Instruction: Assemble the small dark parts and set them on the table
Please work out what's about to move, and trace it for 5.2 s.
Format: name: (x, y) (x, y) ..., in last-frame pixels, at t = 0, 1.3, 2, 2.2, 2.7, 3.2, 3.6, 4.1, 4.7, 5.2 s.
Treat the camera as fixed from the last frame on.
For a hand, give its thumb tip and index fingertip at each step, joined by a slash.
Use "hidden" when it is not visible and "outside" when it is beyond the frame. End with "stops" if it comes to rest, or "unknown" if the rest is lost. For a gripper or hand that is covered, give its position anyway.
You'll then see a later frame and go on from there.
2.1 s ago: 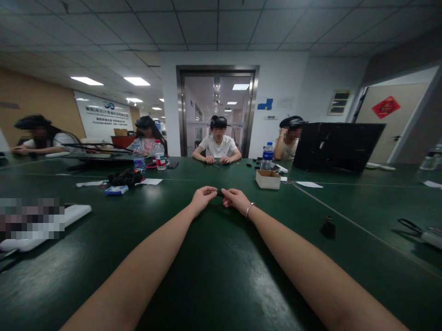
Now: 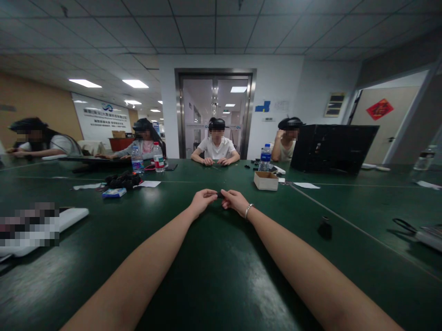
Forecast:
left hand: (219, 196)/(216, 193) (221, 198)/(221, 195) (221, 199)/(223, 196) (222, 199)/(224, 195) (222, 201)/(221, 199) (222, 200)/(219, 198) (223, 204)/(222, 202) (221, 197)/(221, 205) (225, 205)/(221, 198) (220, 194)/(220, 206)

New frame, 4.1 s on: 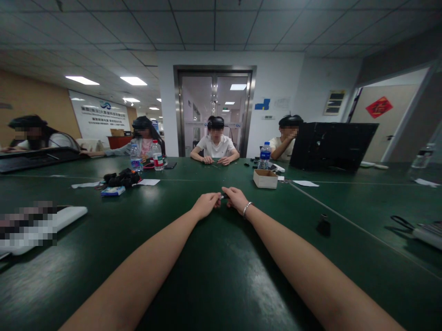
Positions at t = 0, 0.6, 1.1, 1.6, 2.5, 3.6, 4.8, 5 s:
left hand: (221, 195)/(220, 203) (225, 203)/(220, 196) (219, 192)/(220, 204) (214, 190)/(217, 200) stops

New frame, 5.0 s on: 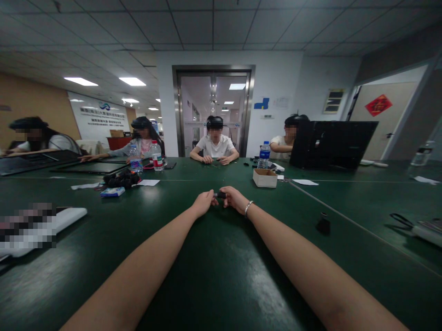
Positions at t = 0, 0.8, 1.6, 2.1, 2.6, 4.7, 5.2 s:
left hand: (214, 190)/(216, 201) (214, 190)/(218, 201) (215, 190)/(218, 202) (214, 190)/(218, 202) (215, 189)/(217, 200) (117, 208)/(111, 204) (206, 199)/(213, 191)
right hand: (221, 189)/(221, 191) (220, 190)/(219, 191) (220, 193)/(218, 191) (220, 190)/(218, 192) (220, 195)/(219, 190) (212, 200)/(211, 188) (218, 205)/(222, 195)

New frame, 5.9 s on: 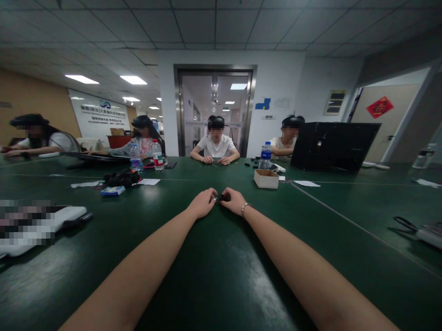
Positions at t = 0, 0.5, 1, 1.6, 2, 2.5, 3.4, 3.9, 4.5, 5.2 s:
right hand: (222, 202)/(223, 198) (222, 203)/(221, 198) (221, 203)/(219, 198) (220, 202)/(217, 196) (220, 203)/(218, 197) (220, 199)/(220, 192) (220, 193)/(221, 193) (220, 195)/(220, 192) (220, 193)/(220, 195) (222, 197)/(220, 197)

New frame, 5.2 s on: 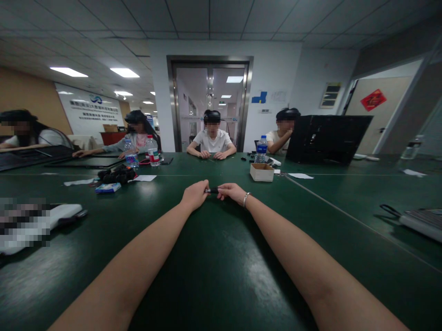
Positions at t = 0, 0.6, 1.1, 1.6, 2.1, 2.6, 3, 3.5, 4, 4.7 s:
left hand: (209, 193)/(208, 191) (210, 192)/(207, 190) (215, 196)/(211, 191) (214, 189)/(213, 188) (212, 190)/(213, 189) (215, 193)/(217, 186) (214, 192)/(215, 186) (215, 191)/(215, 185) (216, 195)/(218, 186) (214, 192)/(215, 182)
right hand: (218, 191)/(216, 191) (217, 185)/(217, 189) (217, 190)/(221, 194) (217, 189)/(222, 194) (216, 191)/(216, 186) (218, 180)/(223, 195) (215, 183)/(219, 192) stops

